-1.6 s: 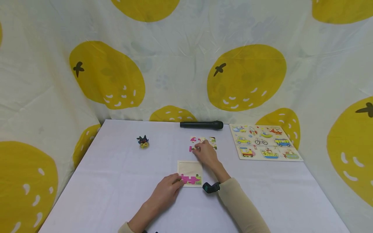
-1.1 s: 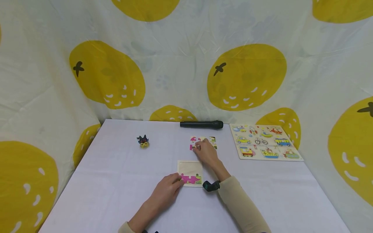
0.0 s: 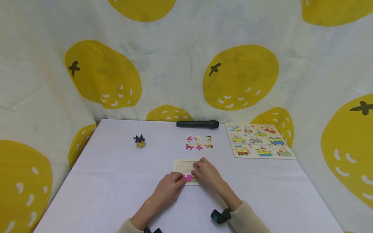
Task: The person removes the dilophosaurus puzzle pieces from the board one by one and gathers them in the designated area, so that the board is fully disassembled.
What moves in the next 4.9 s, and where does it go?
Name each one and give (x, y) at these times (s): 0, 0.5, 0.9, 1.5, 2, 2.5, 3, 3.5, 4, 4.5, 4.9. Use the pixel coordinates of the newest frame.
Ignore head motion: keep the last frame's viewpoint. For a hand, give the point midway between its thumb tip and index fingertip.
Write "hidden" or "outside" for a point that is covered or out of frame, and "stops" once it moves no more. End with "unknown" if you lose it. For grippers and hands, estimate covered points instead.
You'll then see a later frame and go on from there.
green and pink corner puzzle piece: (195, 179) (195, 179) (195, 177) (195, 176) (194, 174) (201, 161) (208, 155) stops
right hand: (196, 170) (198, 180) (198, 181) (198, 177) (197, 175) (206, 161) (213, 154) (216, 154) (213, 154) (201, 163) (194, 173)

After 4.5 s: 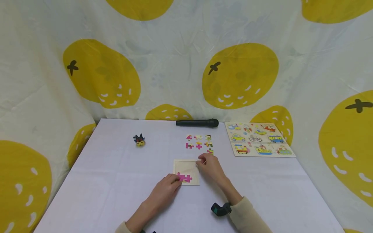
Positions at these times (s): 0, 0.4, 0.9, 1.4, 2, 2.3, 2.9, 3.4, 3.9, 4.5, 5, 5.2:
mostly pink edge puzzle piece: (188, 179) (188, 179) (187, 179) (188, 178) (190, 167) (193, 161) (198, 154) stops
right hand: (201, 162) (194, 172) (191, 180) (191, 179) (196, 166) (200, 159) (204, 151) (204, 154) (201, 154) (189, 167) (183, 179) (183, 178)

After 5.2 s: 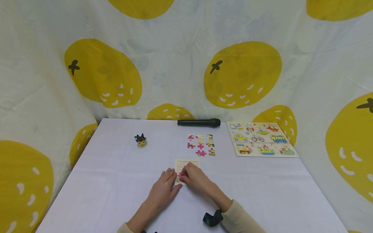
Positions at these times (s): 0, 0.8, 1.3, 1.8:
pink corner puzzle piece with green patch: (181, 177) (181, 177) (186, 165) (191, 154)
right hand: (185, 179) (184, 174) (191, 161) (196, 152)

